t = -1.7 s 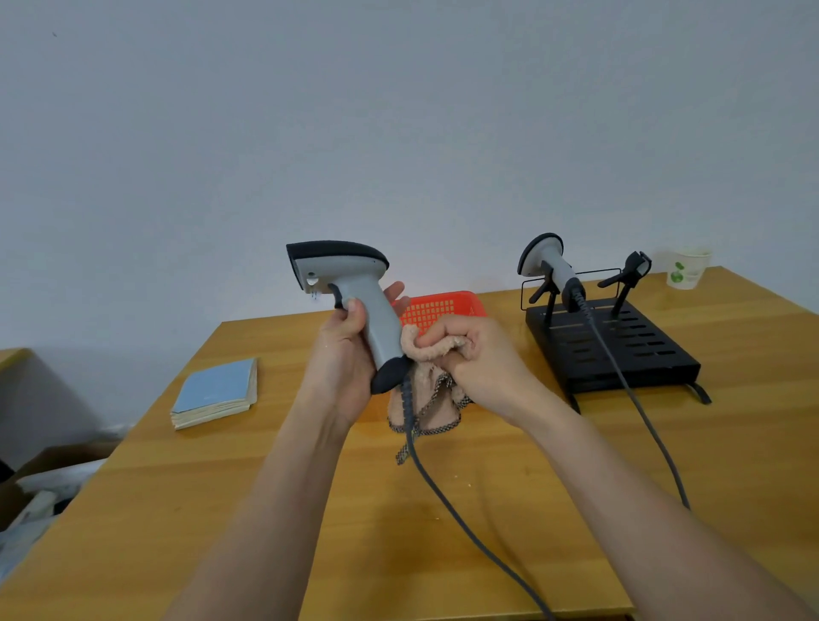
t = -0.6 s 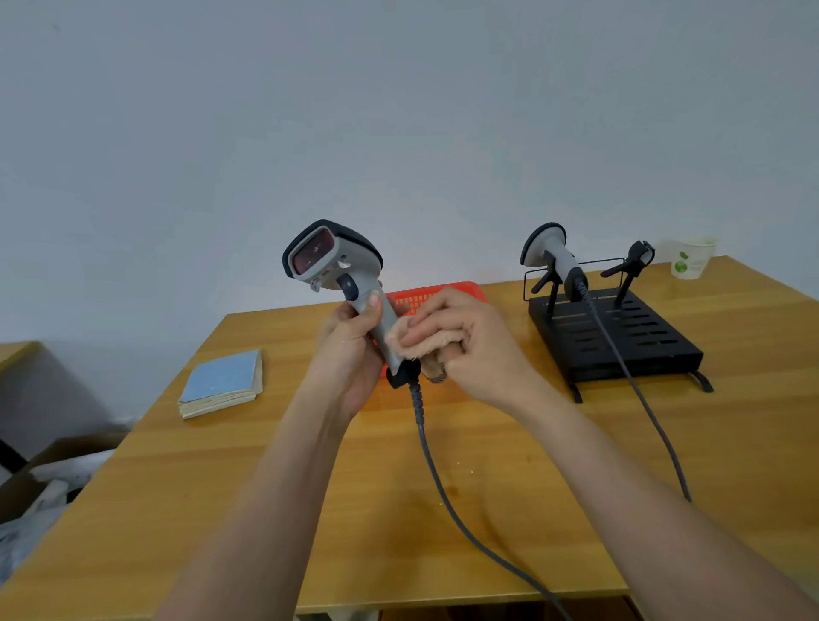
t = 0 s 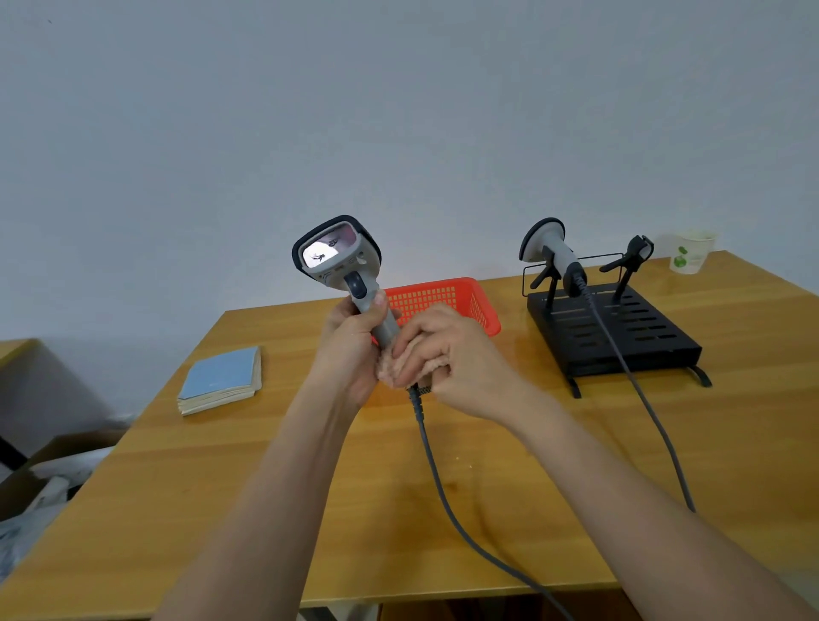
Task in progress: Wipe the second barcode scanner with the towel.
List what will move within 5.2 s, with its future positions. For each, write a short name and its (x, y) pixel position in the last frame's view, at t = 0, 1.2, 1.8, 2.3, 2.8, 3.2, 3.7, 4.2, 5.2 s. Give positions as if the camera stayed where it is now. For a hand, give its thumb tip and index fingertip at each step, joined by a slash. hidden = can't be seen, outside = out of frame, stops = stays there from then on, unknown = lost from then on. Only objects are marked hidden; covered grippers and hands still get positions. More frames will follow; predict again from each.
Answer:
grey and black barcode scanner: (361, 284) (386, 290) (374, 296) (402, 302) (396, 313) (407, 319) (408, 318) (410, 305) (389, 319)
pink towel with checkered trim: (404, 369) (431, 405) (446, 328) (446, 332) (446, 349) (441, 349) (439, 356) (413, 342) (431, 380)
left hand: (386, 294)/(390, 295) (409, 301)/(409, 282) (395, 309)/(400, 294) (424, 325)/(424, 310) (432, 322)/(418, 306) (391, 303)/(418, 305) (370, 299)/(424, 312) (353, 283)/(422, 300) (382, 289)/(395, 304)
right hand: (429, 367)/(394, 379) (450, 368)/(435, 368) (466, 306)/(442, 303) (452, 310)/(432, 296) (455, 324)/(437, 308) (454, 332)/(429, 311) (445, 338)/(416, 321) (415, 342)/(389, 320) (447, 373)/(423, 376)

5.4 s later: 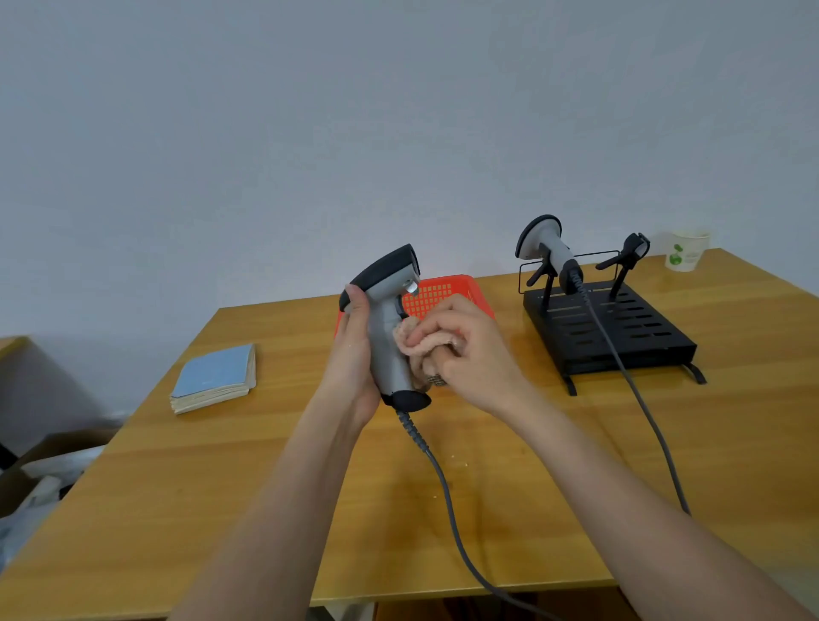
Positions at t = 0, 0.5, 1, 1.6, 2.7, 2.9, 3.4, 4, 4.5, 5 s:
grey and black barcode scanner: (384, 319) (383, 325) (382, 330) (380, 327) (348, 300) (359, 300) (353, 311) (384, 324) (381, 313) (378, 344)
pink towel with checkered trim: (422, 348) (421, 339) (418, 339) (417, 341) (418, 413) (430, 397) (426, 356) (419, 352) (421, 368) (455, 336)
left hand: (362, 273)/(395, 301) (355, 291)/(413, 308) (353, 284)/(410, 304) (334, 265)/(410, 287) (319, 280)/(370, 283) (331, 278)/(384, 279) (337, 291)/(375, 303) (345, 282)/(403, 311) (357, 272)/(392, 297) (349, 289)/(397, 300)
right hand: (435, 351)/(409, 349) (438, 325)/(410, 313) (420, 317)/(413, 313) (417, 315)/(405, 305) (430, 363)/(403, 362) (412, 340)/(394, 340) (432, 325)/(421, 314) (412, 336)/(402, 329) (402, 349)/(385, 339) (460, 288)/(440, 277)

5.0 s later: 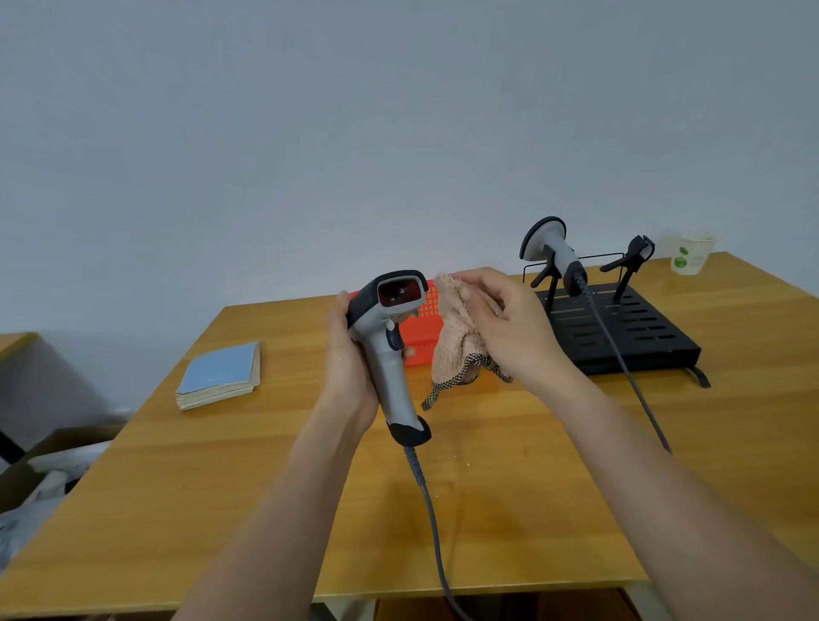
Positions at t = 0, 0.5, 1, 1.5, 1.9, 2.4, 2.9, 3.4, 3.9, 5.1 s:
pink towel with checkered trim: (458, 335) (452, 335) (448, 338) (453, 335) (445, 338) (450, 333) (444, 330) (441, 330) (443, 326) (419, 332)
left hand: (354, 288)/(401, 299) (357, 287)/(405, 308) (352, 286)/(399, 312) (350, 277)/(387, 297) (360, 267)/(387, 290) (352, 280)/(398, 301) (350, 280)/(399, 297) (355, 278)/(405, 294) (354, 276)/(407, 297) (346, 271)/(392, 283)
right hand: (464, 288)/(444, 277) (434, 282)/(434, 278) (442, 280)/(434, 276) (446, 275)/(440, 269) (436, 281)/(431, 275) (443, 276)/(435, 271) (435, 276)/(424, 267) (433, 275)/(420, 268) (442, 272)/(423, 267) (409, 288)/(393, 283)

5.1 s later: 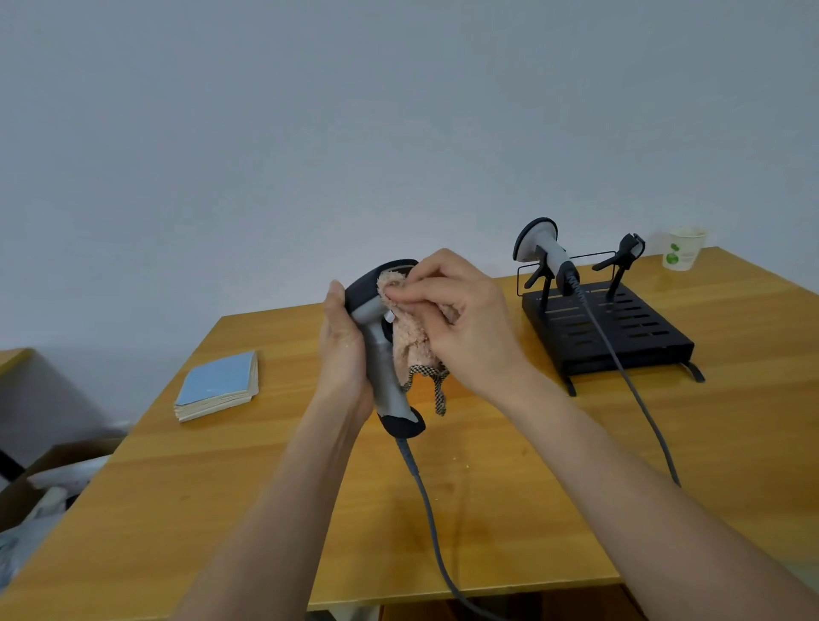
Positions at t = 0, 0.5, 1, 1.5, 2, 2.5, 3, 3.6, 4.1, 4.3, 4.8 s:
grey and black barcode scanner: (376, 337) (372, 340) (372, 338) (364, 339) (360, 333) (365, 333) (370, 330) (376, 331) (372, 335) (370, 332) (366, 330)
pink towel with checkered trim: (412, 337) (425, 321) (430, 319) (429, 337) (422, 338) (419, 345) (428, 333) (419, 331) (422, 325) (409, 334) (407, 335)
left hand: (338, 278)/(385, 289) (333, 280)/(388, 300) (333, 277)/(386, 296) (325, 279)/(374, 299) (319, 273)/(371, 293) (324, 272)/(378, 289) (328, 270)/(386, 289) (334, 267)/(387, 284) (331, 275)/(386, 293) (328, 273)/(382, 284) (322, 270)/(380, 285)
right hand: (401, 294)/(385, 290) (433, 273)/(408, 268) (435, 269)/(414, 262) (423, 281)/(407, 287) (424, 289)/(399, 279) (428, 293)/(412, 289) (438, 282)/(415, 272) (425, 274)/(406, 259) (433, 282)/(401, 283) (401, 290)/(377, 282) (396, 289)/(376, 282)

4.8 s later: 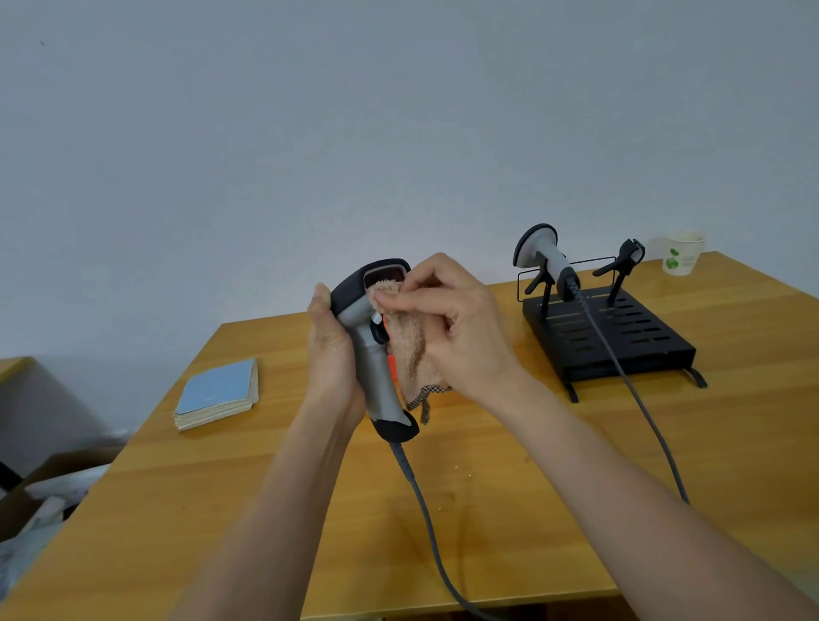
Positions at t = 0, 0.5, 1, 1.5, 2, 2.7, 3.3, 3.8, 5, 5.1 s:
grey and black barcode scanner: (367, 338) (367, 338) (363, 337) (356, 333) (379, 337) (387, 346) (372, 336) (383, 325) (393, 326) (401, 321)
pink towel with checkered trim: (408, 343) (404, 332) (411, 333) (423, 329) (428, 344) (436, 347) (431, 346) (421, 360) (415, 434) (431, 439)
left hand: (323, 279)/(381, 293) (327, 289)/(378, 302) (318, 292)/(366, 303) (314, 288)/(366, 310) (337, 290)/(385, 306) (345, 297)/(393, 315) (330, 291)/(381, 313) (338, 276)/(391, 286) (339, 287)/(399, 295) (343, 284)/(400, 289)
right hand: (398, 298)/(377, 291) (402, 278)/(377, 266) (408, 271)/(400, 278) (443, 275)/(417, 264) (440, 292)/(414, 279) (447, 299)/(419, 304) (445, 299)/(422, 295) (426, 314)/(411, 305) (429, 352)/(414, 344) (441, 369)/(421, 361)

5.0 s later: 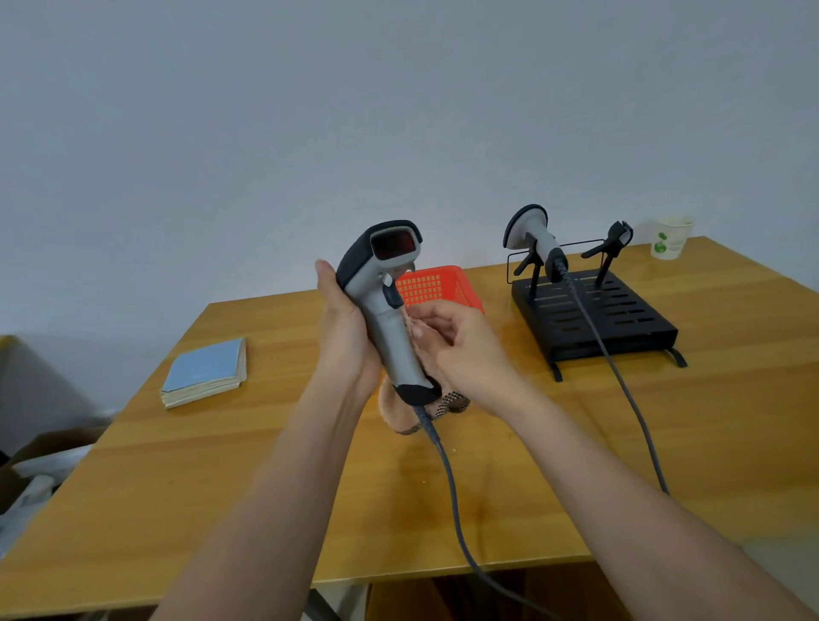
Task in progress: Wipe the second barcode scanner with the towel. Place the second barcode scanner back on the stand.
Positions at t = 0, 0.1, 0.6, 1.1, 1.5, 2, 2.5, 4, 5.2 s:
grey and black barcode scanner: (380, 302) (388, 298) (396, 285) (442, 282) (479, 272) (548, 238) (630, 197) (667, 199) (647, 196)
pink towel with checkered trim: (402, 410) (418, 415) (483, 370) (479, 420) (479, 420) (479, 420) (479, 420) (479, 420) hidden
left hand: (326, 262)/(386, 271) (330, 259)/(387, 266) (345, 245)/(399, 256) (400, 237)/(450, 253) (429, 249)/(465, 255) (482, 236)/(490, 231) (553, 239)/(553, 221) (614, 275)/(579, 256) (603, 270)/(578, 257)
right hand: (415, 328)/(401, 321) (427, 346)/(407, 338) (493, 328)/(467, 303) (477, 311)/(468, 321) (503, 353)/(505, 303) (564, 276)/(556, 290) (639, 228)/(621, 241) (681, 224)/(659, 239) (664, 217)/(641, 236)

